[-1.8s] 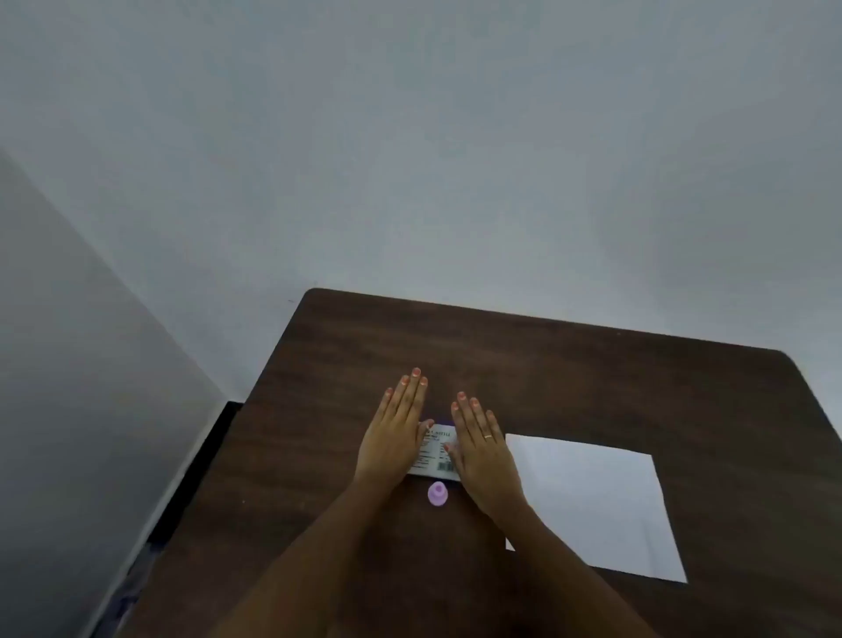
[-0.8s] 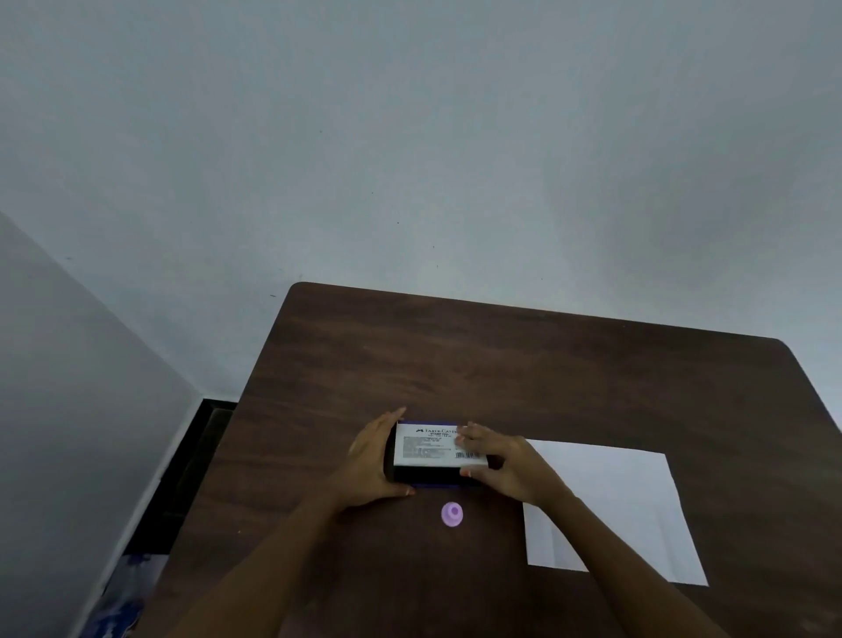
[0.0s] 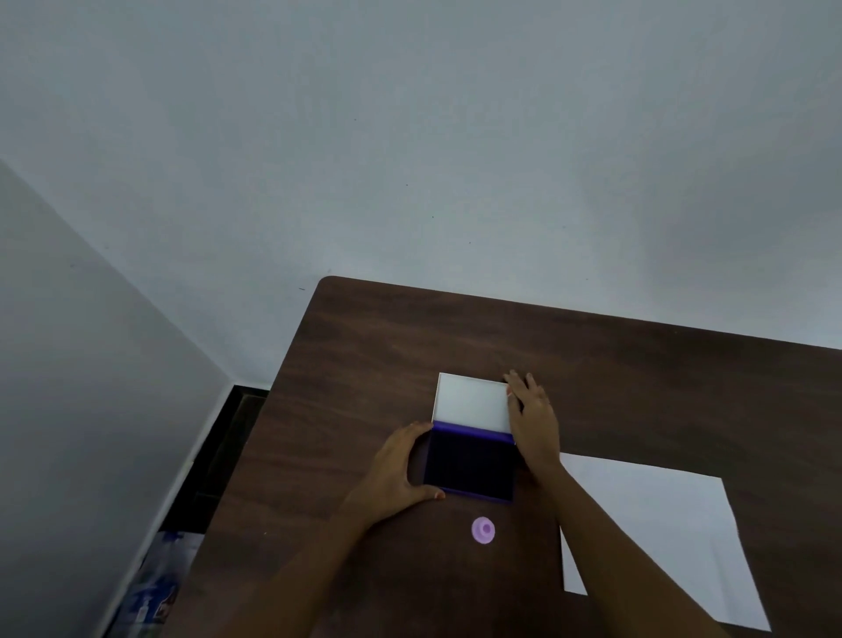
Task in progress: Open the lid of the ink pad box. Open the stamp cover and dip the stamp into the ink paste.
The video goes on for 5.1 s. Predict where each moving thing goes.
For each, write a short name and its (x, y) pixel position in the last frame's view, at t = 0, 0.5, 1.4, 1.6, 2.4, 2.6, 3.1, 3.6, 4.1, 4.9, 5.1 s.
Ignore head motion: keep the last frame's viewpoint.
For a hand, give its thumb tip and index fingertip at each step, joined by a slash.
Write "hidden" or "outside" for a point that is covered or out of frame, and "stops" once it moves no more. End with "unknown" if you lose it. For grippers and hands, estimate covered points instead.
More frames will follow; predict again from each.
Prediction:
small lilac stamp: (483, 529) (483, 529) (486, 526) (503, 514) (537, 515) (542, 521) (530, 501) (487, 472) (447, 446) stops
lilac stamp cap with yellow smiley: hidden hidden (472, 536) (487, 525) (474, 540) (470, 537) stops
left hand: (445, 489)/(431, 419) (446, 500)/(435, 427) (475, 553)/(471, 518) (492, 541)/(485, 510) (482, 547)/(482, 520) (480, 546)/(476, 517) (481, 545)/(473, 510) (434, 486)/(435, 474) (420, 463)/(425, 455) (423, 467)/(421, 466) (424, 469)/(422, 467)
right hand: (512, 391)/(511, 372) (521, 404)/(519, 387) (480, 535)/(481, 516) (498, 523)/(495, 513) (539, 515)/(515, 503) (545, 525)/(514, 507) (527, 494)/(510, 493) (493, 465)/(488, 459) (458, 436)/(448, 447) (440, 438)/(434, 448) (444, 445)/(444, 445)

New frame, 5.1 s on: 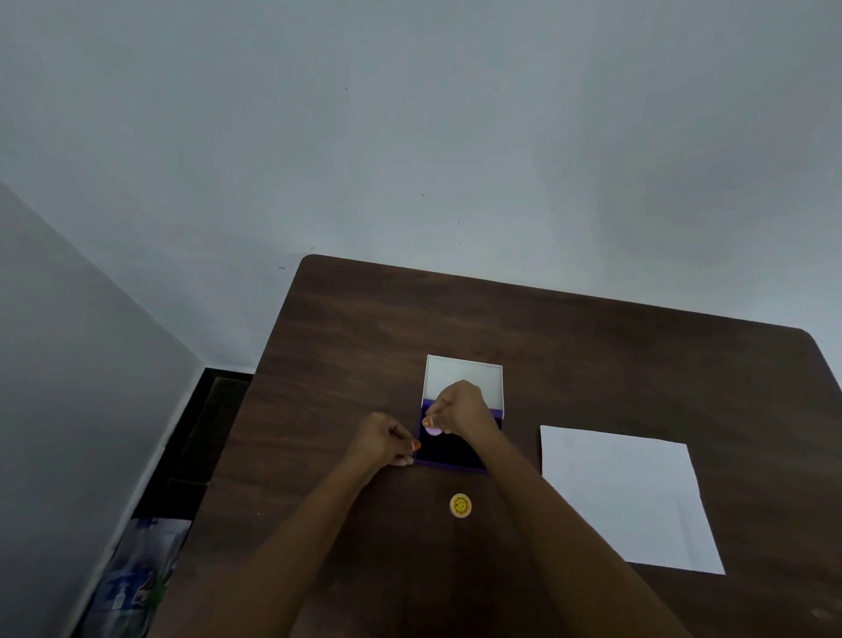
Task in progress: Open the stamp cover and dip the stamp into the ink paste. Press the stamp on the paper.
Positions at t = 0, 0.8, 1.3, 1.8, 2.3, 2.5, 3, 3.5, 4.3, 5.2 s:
small lilac stamp: (433, 426) (463, 418) (624, 447) (572, 437) (560, 439) (557, 438) (556, 436) (554, 438) (553, 440) (648, 455)
left hand: (415, 444)/(412, 444) (411, 428)/(413, 447) (560, 492)/(559, 456) (558, 512)/(551, 446) (555, 514)/(547, 450) (557, 514)/(547, 450) (556, 516)/(546, 450) (557, 515)/(546, 448) (561, 511)/(550, 452) (554, 511)/(550, 449)
right hand: (434, 421)/(433, 421) (470, 419)/(460, 416) (628, 444)/(619, 448) (574, 429)/(576, 427) (563, 432)/(569, 430) (558, 432)/(563, 429) (550, 431)/(554, 433) (548, 430)/(558, 423) (549, 436)/(555, 428) (655, 451)/(648, 455)

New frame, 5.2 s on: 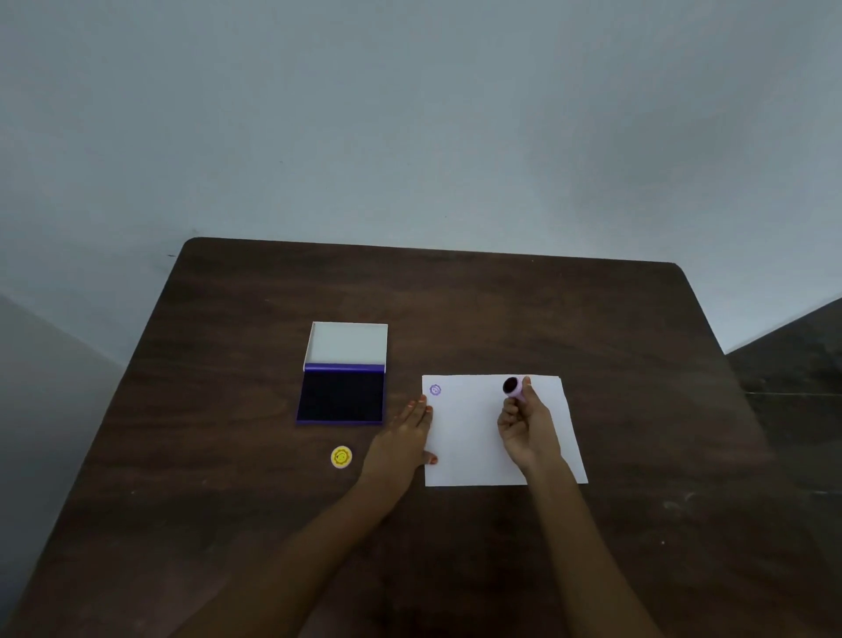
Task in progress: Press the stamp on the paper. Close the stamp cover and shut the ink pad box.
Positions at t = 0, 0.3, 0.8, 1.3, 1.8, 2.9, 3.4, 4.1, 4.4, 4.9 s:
small lilac stamp: (513, 387) (511, 391) (460, 408) (382, 450) (340, 454) (341, 460) (346, 458) stops
lilac stamp cap with yellow smiley: (341, 456) (341, 456) (339, 465) (337, 473) (321, 472) (327, 469) (329, 464) hidden hidden hidden
left hand: (433, 450)/(431, 396) (433, 451)/(431, 397) (377, 443)/(378, 415) (341, 473)/(345, 452) (314, 470)/(327, 455) (325, 472)/(335, 452) (323, 466)/(334, 450) (295, 420)/(306, 411) (281, 378)/(284, 365) (306, 359)/(301, 351)
right hand: (521, 382)/(512, 386) (520, 384)/(510, 389) (468, 398)/(455, 405) (380, 439)/(366, 444) (336, 451)/(338, 449) (319, 464)/(328, 456) (323, 463)/(338, 446) (332, 458)/(344, 439) (372, 391)/(375, 399) (389, 356)/(391, 352)

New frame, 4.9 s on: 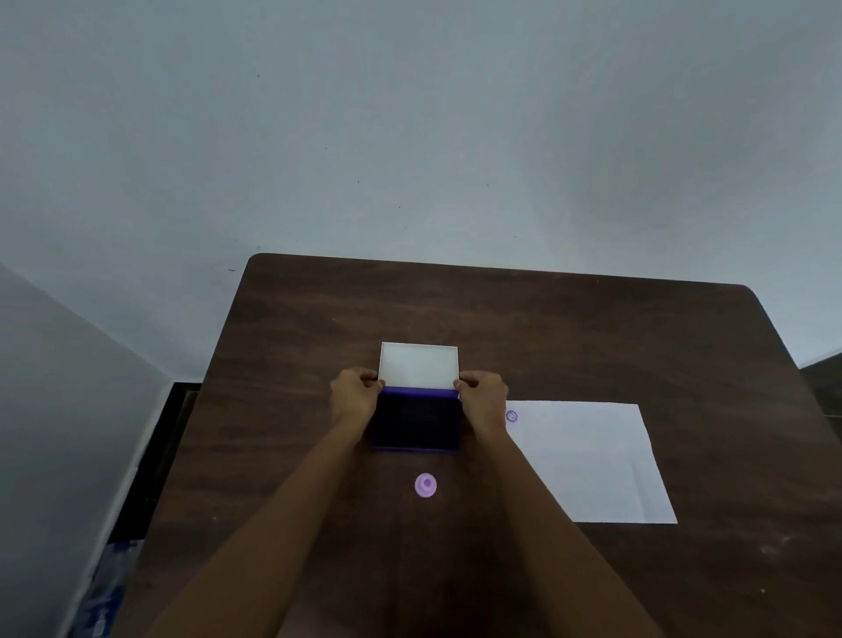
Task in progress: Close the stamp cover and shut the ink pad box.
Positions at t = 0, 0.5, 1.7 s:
white hinged ink pad lid: (418, 366) (421, 371) (418, 423)
left hand: (378, 382)/(371, 373) (374, 388)/(374, 371) (380, 450)/(382, 421)
right hand: (461, 381)/(460, 375) (463, 384)/(463, 370) (461, 462)/(454, 441)

